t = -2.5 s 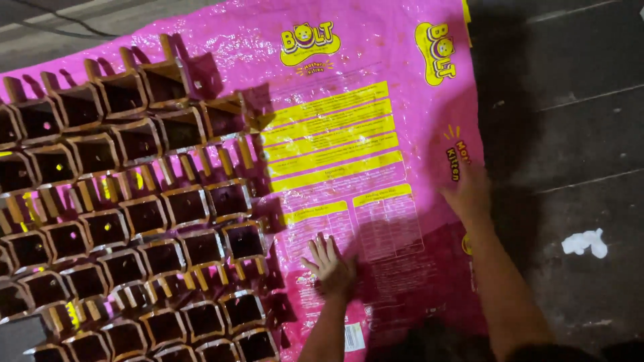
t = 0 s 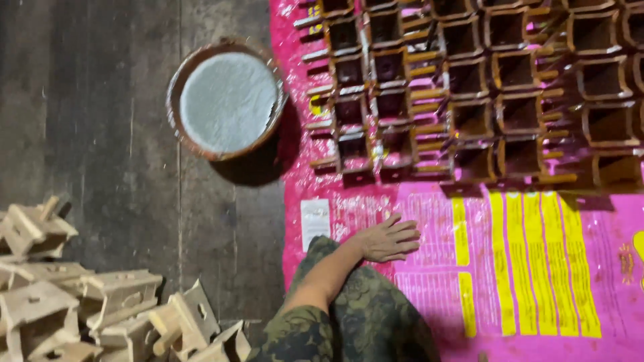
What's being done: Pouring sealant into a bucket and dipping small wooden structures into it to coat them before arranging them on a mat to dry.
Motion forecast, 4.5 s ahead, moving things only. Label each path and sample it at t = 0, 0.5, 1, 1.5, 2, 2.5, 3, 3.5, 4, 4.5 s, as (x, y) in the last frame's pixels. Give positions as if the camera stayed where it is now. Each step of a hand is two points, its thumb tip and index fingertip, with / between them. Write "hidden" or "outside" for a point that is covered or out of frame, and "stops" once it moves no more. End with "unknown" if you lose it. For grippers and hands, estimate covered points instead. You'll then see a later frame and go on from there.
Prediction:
brown bucket with wire handle: (227, 103) (227, 103) (227, 103) (215, 105) (180, 107) (148, 125) (135, 214) (278, 341) outside outside
left hand: (408, 259)/(422, 245) (314, 327)/(316, 318) (235, 238)/(217, 231) (233, 235)/(209, 227) (237, 236)/(215, 228) (234, 235)/(213, 226) (232, 235)/(207, 226) (233, 242)/(212, 227) outside outside

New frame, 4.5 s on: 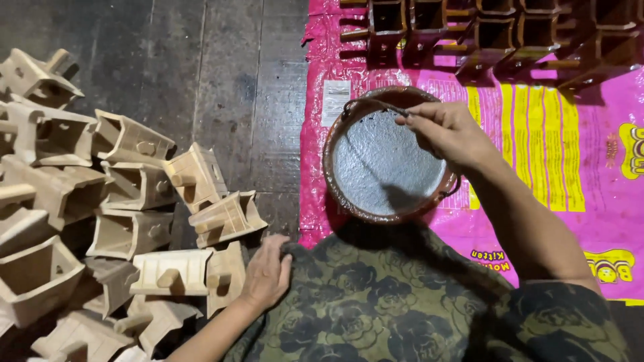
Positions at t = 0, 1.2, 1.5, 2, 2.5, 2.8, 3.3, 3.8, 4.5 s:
small wooden feeder box with peg: (227, 218) (231, 216) (228, 212) (245, 180) (420, 152) (418, 145) (397, 144) (389, 145) (391, 145)
left hand: (287, 256)/(287, 239) (213, 226)/(212, 222) (202, 225)/(198, 215) (209, 204)/(201, 192) (392, 150)/(399, 136) (389, 146)/(395, 131) (375, 148)/(377, 133) (370, 150)/(371, 140) (367, 152)/(368, 139)
right hand: (407, 123)/(395, 125) (430, 82)/(429, 87) (502, 155)/(518, 150) (359, 286)/(358, 283) (442, 240)/(449, 230) (514, 253)/(528, 246) (507, 247)/(522, 239) (494, 243)/(507, 235) (486, 245)/(498, 238)

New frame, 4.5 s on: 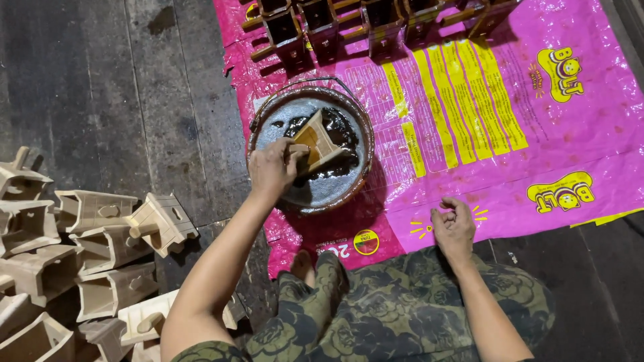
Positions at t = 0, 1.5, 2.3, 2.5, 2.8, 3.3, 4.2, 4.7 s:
small wooden feeder box with peg: (315, 144) (320, 145) (318, 146) (314, 148) (309, 142) (306, 134) (296, 148) (297, 139)
left hand: (295, 157)/(292, 145) (311, 151)/(308, 151) (301, 161)/(297, 166) (302, 164)/(298, 163) (290, 166)/(282, 159) (285, 171)/(277, 163) (240, 162)/(218, 147) (287, 180)/(246, 142)
right hand: (436, 210)/(446, 201) (433, 213)/(442, 201) (433, 212)/(440, 199) (409, 193)/(413, 181) (354, 160)/(354, 147) (330, 128)/(354, 136) (314, 154)/(342, 135) (325, 166)/(348, 144)

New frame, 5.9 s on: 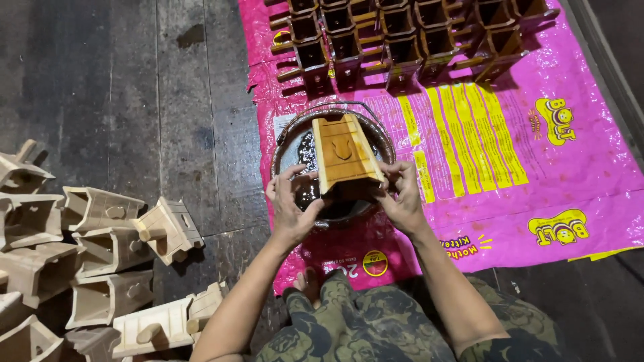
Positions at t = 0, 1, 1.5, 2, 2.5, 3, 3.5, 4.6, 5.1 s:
left hand: (326, 201)/(304, 168) (325, 192)/(295, 169) (326, 179)/(289, 155) (322, 178)/(293, 158) (331, 180)/(297, 157) (345, 173)/(321, 147) (344, 170)/(327, 135) (328, 176)/(286, 149) (333, 189)/(290, 149)
right hand: (371, 188)/(390, 174) (364, 173)/(385, 159) (370, 152)/(389, 141) (364, 153)/(384, 142) (370, 157)/(388, 150) (360, 178)/(364, 134) (333, 148)/(319, 123) (364, 155)/(392, 126) (379, 163)/(407, 149)

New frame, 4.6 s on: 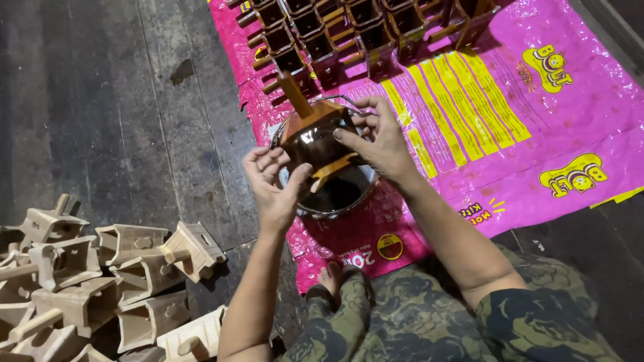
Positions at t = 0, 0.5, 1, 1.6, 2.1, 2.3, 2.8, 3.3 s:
small wooden feeder box with peg: (320, 139) (332, 146) (334, 161) (333, 163) (334, 149) (333, 148) (333, 163) (329, 155)
left hand: (309, 164)/(265, 147) (316, 175)/(270, 147) (318, 179)/(285, 155) (314, 175)/(281, 151) (315, 191)/(280, 159) (314, 187)/(279, 156) (312, 179)/(281, 154) (308, 177)/(276, 153)
right hand: (337, 137)/(359, 104) (356, 142)/(380, 123) (355, 154)/(377, 137) (354, 154)/(376, 137) (355, 170)/(378, 152) (356, 167)/(382, 149) (349, 163)/(373, 145) (346, 163)/(368, 144)

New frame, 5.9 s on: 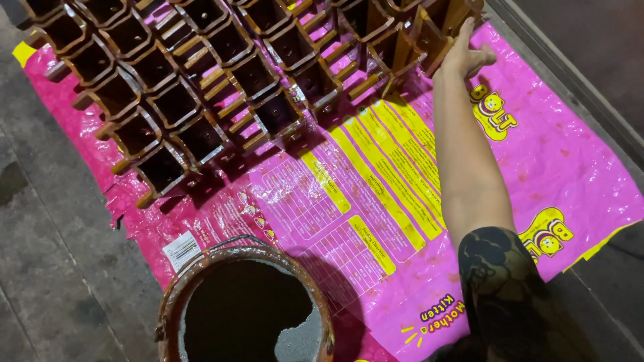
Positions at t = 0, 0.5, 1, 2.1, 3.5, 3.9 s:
small wooden feeder box with peg: (443, 32) hidden hidden (458, 172) stops
small wooden feeder box with peg: outside outside outside (245, 334) (271, 276) (279, 274)

